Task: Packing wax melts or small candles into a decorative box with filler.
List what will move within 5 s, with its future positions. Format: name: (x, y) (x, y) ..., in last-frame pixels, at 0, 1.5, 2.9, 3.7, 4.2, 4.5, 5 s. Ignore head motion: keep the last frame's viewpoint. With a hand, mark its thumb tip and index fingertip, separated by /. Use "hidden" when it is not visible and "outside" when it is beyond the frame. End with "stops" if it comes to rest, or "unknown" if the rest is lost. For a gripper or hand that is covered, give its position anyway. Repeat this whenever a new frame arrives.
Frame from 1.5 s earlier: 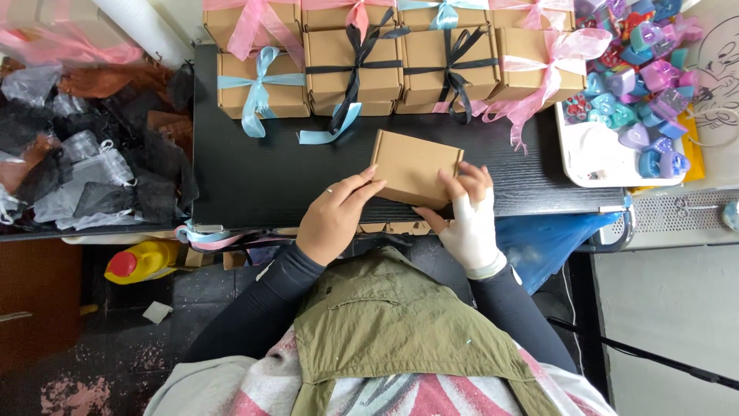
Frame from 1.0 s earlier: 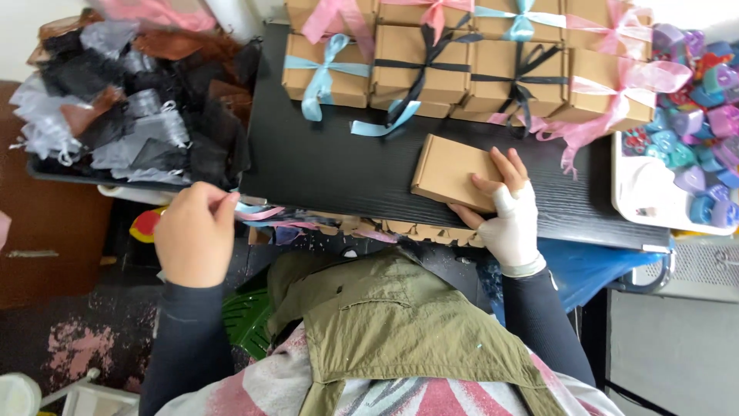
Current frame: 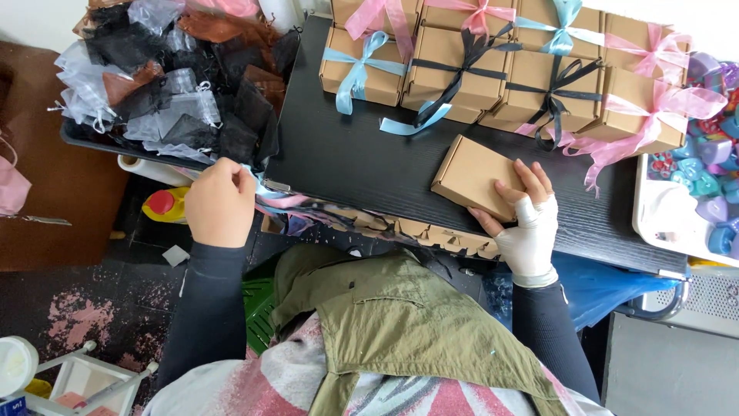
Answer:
closed brown cardboard box: (478, 178) (510, 180) (485, 175) (460, 225) (449, 203) stops
light blue satin ribbon: (261, 187) (464, 231) (433, 220) (505, 220) (515, 210) (515, 213) (510, 207)
left hand: (246, 171)/(240, 178) (420, 233)/(425, 218) (435, 202)/(453, 198) (437, 198)/(444, 183) (440, 183)/(419, 166) (428, 185)/(397, 169) (390, 182)/(402, 185)
right hand: (473, 212)/(500, 188) (549, 273)/(561, 266) (471, 223)/(530, 182) (527, 214)/(525, 237) (599, 208)/(591, 228) (588, 208)/(579, 226) (545, 213)/(555, 191)

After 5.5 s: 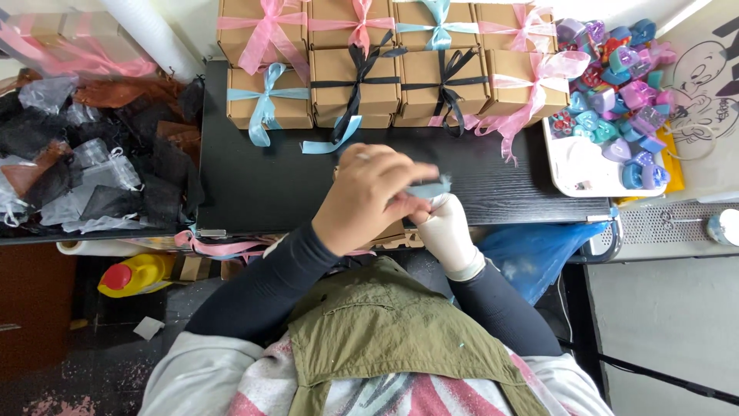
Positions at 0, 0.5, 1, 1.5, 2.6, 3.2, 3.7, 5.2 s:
closed brown cardboard box: (387, 225) (376, 205) (370, 206) (370, 206) (392, 208) (417, 214) (427, 218) (477, 169)
light blue satin ribbon: (427, 188) (412, 188) (433, 189) (431, 208) (372, 235) (411, 216) (417, 218) (461, 165)
left hand: (423, 209)/(423, 187) (386, 254)/(394, 159) (382, 257)/(408, 184) (382, 257)/(399, 197) (404, 197)/(380, 148) (385, 208)/(396, 175) (395, 208)/(400, 177) (409, 258)/(422, 260)
right hand: (400, 204)/(395, 201) (432, 176)/(419, 182) (493, 170)/(491, 189) (532, 191)/(535, 153) (392, 177)/(397, 146) (423, 215)/(443, 209) (445, 238)/(458, 250) (482, 233)/(450, 218)

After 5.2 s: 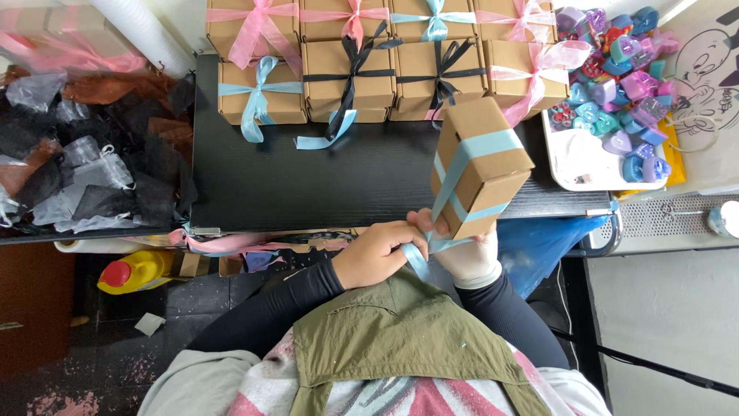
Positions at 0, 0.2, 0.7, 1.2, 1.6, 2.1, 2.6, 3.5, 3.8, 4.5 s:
closed brown cardboard box: (478, 165) (450, 175) (400, 219) (396, 196) (395, 194) (394, 195) (397, 196) (405, 205) (409, 197) (409, 190)
light blue satin ribbon: (462, 162) (461, 172) (400, 234) (396, 197) (410, 195) (393, 193) (396, 196) (402, 184) stops
left hand: (409, 256)/(422, 258) (394, 255)/(413, 250) (385, 235)/(373, 193) (383, 199)/(350, 148) (407, 224)/(387, 190) (347, 175)/(342, 165) (387, 197)/(381, 193) (398, 197)/(389, 198) (400, 194)/(393, 195) (399, 179)/(390, 182)
right hand: (483, 230)/(450, 216) (484, 214)/(459, 209) (436, 239)/(444, 246) (426, 194)/(437, 212) (431, 179)/(421, 195) (434, 178)/(417, 191) (435, 182)/(420, 197) (407, 215)/(421, 207) (402, 217)/(406, 199) (455, 290)/(462, 284)

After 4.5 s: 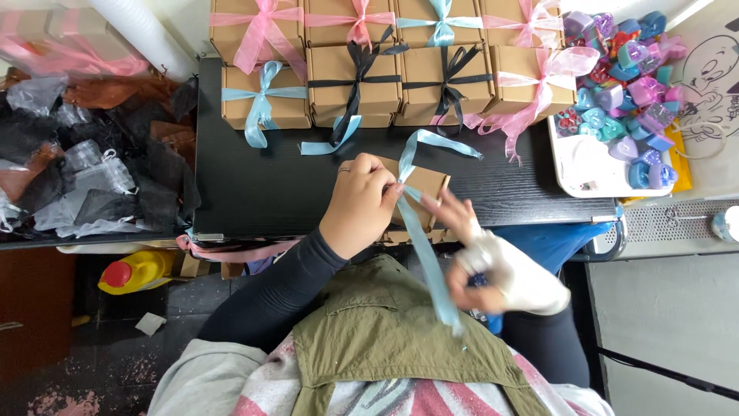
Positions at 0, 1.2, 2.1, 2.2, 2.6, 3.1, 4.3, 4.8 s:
light blue satin ribbon: (405, 194) (393, 194) (395, 202) (394, 203) (395, 207) (404, 196) (400, 215) (400, 212)
left hand: (400, 186)/(391, 188) (388, 219)/(358, 215) (359, 228)/(355, 238) (358, 228)/(359, 235) (383, 224)/(391, 209) (393, 207)/(406, 192) (391, 209)/(388, 205) (392, 211)/(394, 201)
right hand: (457, 299)/(464, 292) (405, 194)/(416, 169) (423, 211)/(400, 202) (429, 214)/(402, 204) (427, 215)/(404, 203) (422, 203)/(420, 197) (414, 218)/(429, 192) (438, 201)/(444, 219)

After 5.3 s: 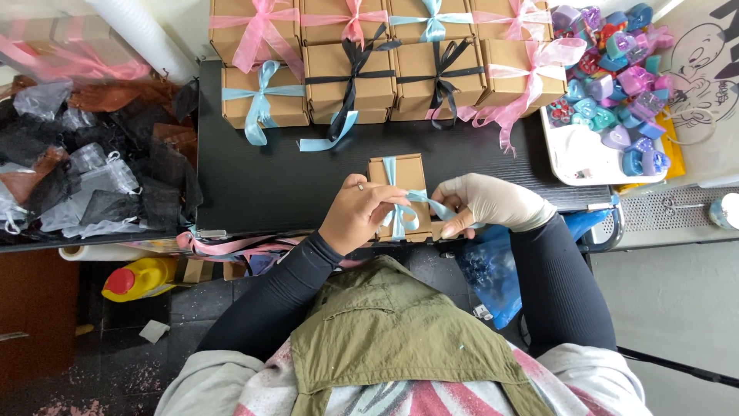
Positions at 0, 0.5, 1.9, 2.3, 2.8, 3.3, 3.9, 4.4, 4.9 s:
closed brown cardboard box: (400, 198) (395, 195) (393, 205) (393, 206) (394, 205) (356, 192) (243, 81) (256, 75) (256, 75)
light blue satin ribbon: (404, 202) (398, 206) (401, 202) (397, 203) (394, 208) (356, 192) (241, 75) (256, 72) (256, 72)
left hand: (395, 206)/(400, 192) (393, 207)/(404, 195) (395, 206)/(402, 197) (383, 208)/(377, 184) (345, 216)/(324, 208) (374, 232)/(330, 168) (297, 103)/(198, 66) (284, 170)/(195, 140) (280, 181)/(231, 154)
right hand: (438, 226)/(438, 219) (411, 175)/(410, 196) (403, 208)/(418, 179) (413, 200)/(425, 200) (426, 200)/(434, 199) (426, 198)/(426, 168) (440, 188)/(433, 177) (459, 226)/(458, 222) (402, 225)/(397, 221)

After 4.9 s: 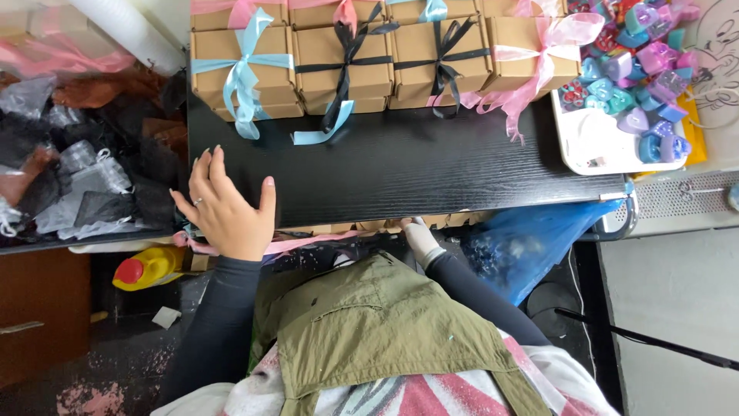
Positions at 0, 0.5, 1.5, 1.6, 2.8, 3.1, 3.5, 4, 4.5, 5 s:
open brown cardboard box: hidden (403, 227) (391, 158) (383, 146) (388, 141) stops
handful of shredded paper filler: hidden hidden hidden hidden (469, 256) (461, 248) (452, 248) (461, 238) (494, 237) (458, 256)
left hand: (270, 178)/(217, 150) (267, 174)/(217, 144) (360, 195)/(370, 163) (348, 176)/(359, 149) (441, 246)/(444, 225) (442, 251)/(445, 230) (442, 255)/(448, 230) (449, 260)/(452, 225) (451, 264)/(452, 254) (449, 260)/(442, 254)
right hand: (400, 219)/(395, 214) (418, 223)/(407, 222) (523, 233)/(505, 245) (519, 227)/(521, 230) (464, 280)/(472, 274) (450, 251)/(460, 242) (450, 249)/(455, 243) (452, 250)/(457, 234) (483, 238)/(489, 216) (453, 261)/(454, 240)

